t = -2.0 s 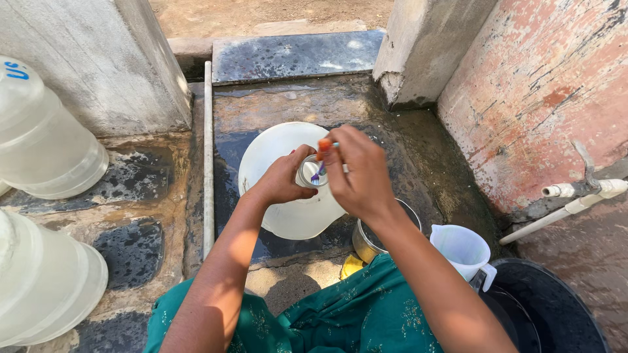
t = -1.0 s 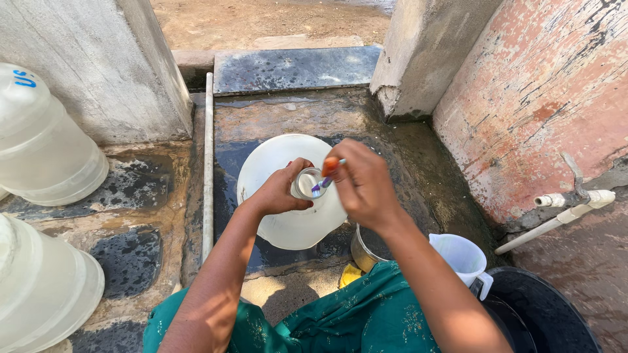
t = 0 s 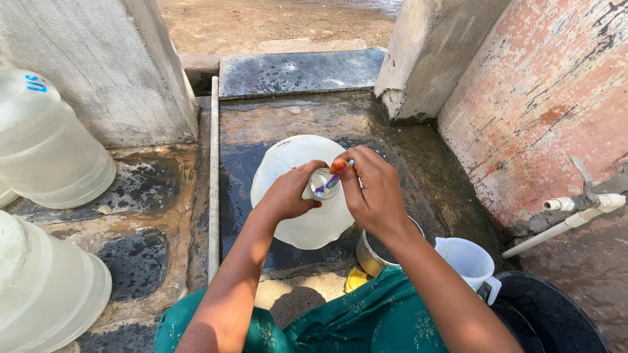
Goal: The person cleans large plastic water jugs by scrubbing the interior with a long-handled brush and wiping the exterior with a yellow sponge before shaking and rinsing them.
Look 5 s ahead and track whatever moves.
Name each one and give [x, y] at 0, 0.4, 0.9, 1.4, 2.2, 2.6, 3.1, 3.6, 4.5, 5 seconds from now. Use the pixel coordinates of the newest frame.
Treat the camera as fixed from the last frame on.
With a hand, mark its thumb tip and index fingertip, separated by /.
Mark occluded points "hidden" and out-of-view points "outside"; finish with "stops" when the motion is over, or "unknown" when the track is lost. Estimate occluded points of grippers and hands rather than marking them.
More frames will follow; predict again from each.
purple and teal toothbrush: [333, 180] [331, 175] [332, 177] [326, 170] [333, 166] [330, 168] [327, 169] [319, 180] [316, 191] [328, 164]
left hand: [320, 208]/[324, 167] [320, 203]/[321, 166] [323, 200]/[324, 161] [321, 194]/[319, 158] [320, 196]/[321, 160] [321, 198]/[321, 163] [320, 196]/[319, 158] [321, 199]/[318, 166] [316, 197]/[316, 161] [321, 200]/[321, 162]
right hand: [342, 165]/[340, 170] [337, 156]/[336, 161] [338, 158]/[335, 158] [325, 152]/[326, 160] [343, 150]/[341, 161] [337, 146]/[332, 155] [331, 157]/[332, 160] [323, 173]/[325, 170] [318, 198]/[309, 187] [337, 145]/[329, 151]

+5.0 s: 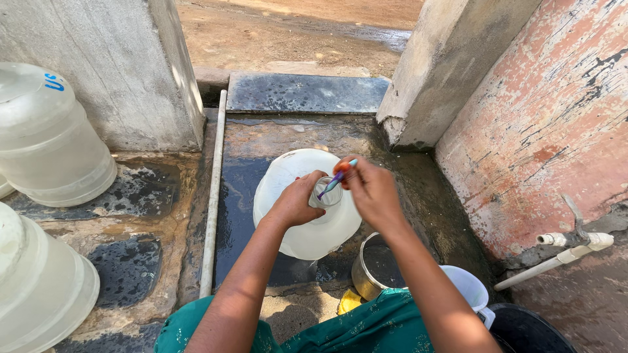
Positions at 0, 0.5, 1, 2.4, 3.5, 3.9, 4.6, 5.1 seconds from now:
purple and teal toothbrush: [335, 180] [336, 178] [334, 182] [326, 192] [331, 192] [352, 181] [336, 189] [342, 189]
left hand: [323, 215]/[324, 178] [338, 209]/[316, 170] [322, 217]/[328, 178] [324, 212]/[328, 175] [324, 221]/[331, 184] [324, 219]/[331, 187] [336, 208]/[322, 173] [323, 227]/[335, 188]
right hand: [344, 164]/[336, 168] [344, 158]/[338, 168] [342, 162]/[333, 173] [328, 175]/[328, 179] [338, 172]/[332, 181] [371, 160]/[360, 173] [341, 172]/[333, 181] [352, 169]/[345, 180]

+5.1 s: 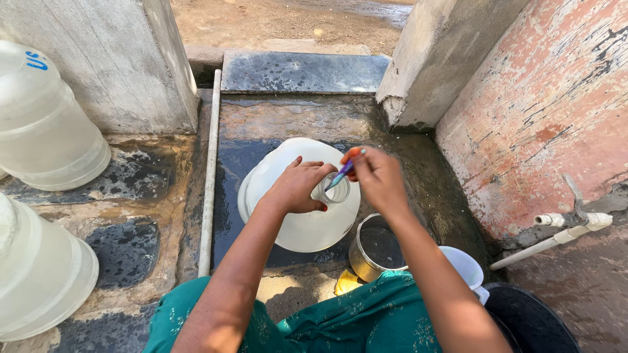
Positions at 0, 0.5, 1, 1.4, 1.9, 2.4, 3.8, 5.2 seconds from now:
purple and teal toothbrush: [341, 173] [350, 167] [357, 163] [351, 161] [335, 169] [347, 161] [340, 167] [344, 161]
left hand: [322, 212]/[335, 172] [321, 202]/[327, 164] [318, 201]/[323, 164] [319, 200]/[323, 165] [321, 200]/[323, 165] [319, 196]/[320, 161] [321, 200]/[325, 160] [321, 200]/[328, 161]
right hand: [352, 152]/[344, 163] [371, 146]/[359, 156] [387, 139]/[371, 149] [377, 139]/[363, 146] [348, 151]/[339, 158] [372, 138]/[359, 148] [355, 149]/[347, 155] [361, 140]/[351, 147]

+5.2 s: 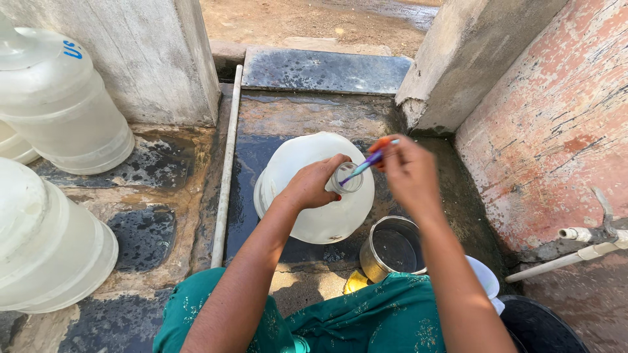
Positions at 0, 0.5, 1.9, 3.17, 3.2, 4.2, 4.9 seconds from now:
purple and teal toothbrush: [365, 164] [353, 167] [356, 169] [352, 171] [356, 170] [350, 178] [362, 180]
right hand: [385, 143]/[373, 150] [365, 148]/[356, 155] [369, 147]/[361, 157] [366, 148]/[359, 160] [372, 146]/[364, 158] [354, 152]/[353, 168] [377, 157]/[373, 175]

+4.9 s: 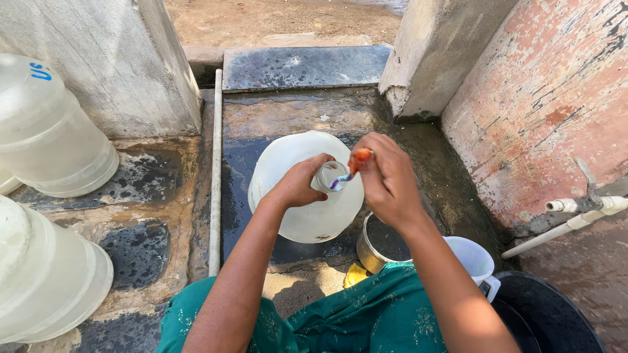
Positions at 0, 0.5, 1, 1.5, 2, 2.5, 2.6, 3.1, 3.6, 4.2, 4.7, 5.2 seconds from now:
purple and teal toothbrush: [346, 176] [338, 176] [334, 173] [331, 178] [344, 174] [348, 177] [337, 178] [339, 173] [340, 169] [346, 176] [342, 166] [340, 185]
left hand: [325, 202]/[333, 164] [325, 202]/[334, 164] [337, 201]/[327, 148] [323, 202]/[326, 162] [321, 201]/[332, 164] [320, 202]/[331, 164] [321, 201]/[330, 167] [326, 204]/[331, 175] [326, 203]/[337, 168] [329, 209]/[343, 167] [342, 196]/[326, 161] [319, 218]/[336, 169]
right hand: [358, 152]/[357, 170] [340, 152]/[344, 167] [336, 156]/[336, 166] [333, 158]/[333, 170] [357, 153]/[356, 168] [358, 154]/[358, 169] [346, 160]/[347, 170] [331, 175]/[330, 171] [351, 143]/[344, 159] [350, 146]/[350, 161] [356, 145]/[344, 159] [341, 158]/[342, 169]

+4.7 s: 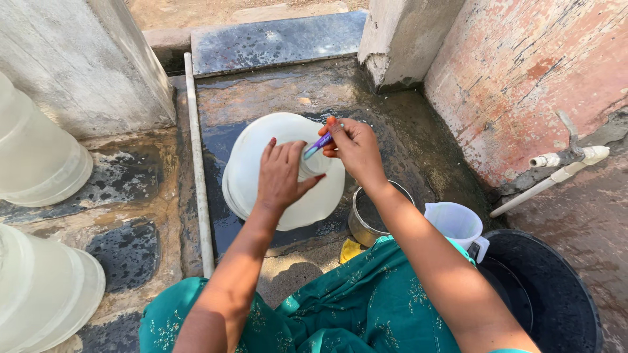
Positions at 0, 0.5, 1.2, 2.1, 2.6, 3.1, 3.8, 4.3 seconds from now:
large translucent plastic water jug: [287, 171] [291, 176] [295, 170] [295, 170] [293, 166] [288, 158] [276, 138] [253, 144]
purple and teal toothbrush: [319, 144] [317, 163] [315, 152] [303, 172] [326, 182] hidden hidden hidden
yellow sponge: [350, 251] [350, 251] [350, 251] [350, 251] [350, 251] [350, 251] [347, 248] [339, 162]
left hand: [323, 174]/[302, 141] [302, 199]/[314, 148] [325, 182]/[307, 145] [301, 193]/[313, 152] [300, 186]/[310, 144] [307, 177]/[309, 130] [286, 162]/[290, 130] [242, 159]/[250, 134]
right hand: [330, 120]/[321, 136] [315, 135]/[318, 147] [321, 126]/[317, 138] [309, 158]/[308, 158] [339, 172]/[334, 169] [381, 160]/[380, 158] [339, 259]/[348, 254] [354, 170]/[359, 167]

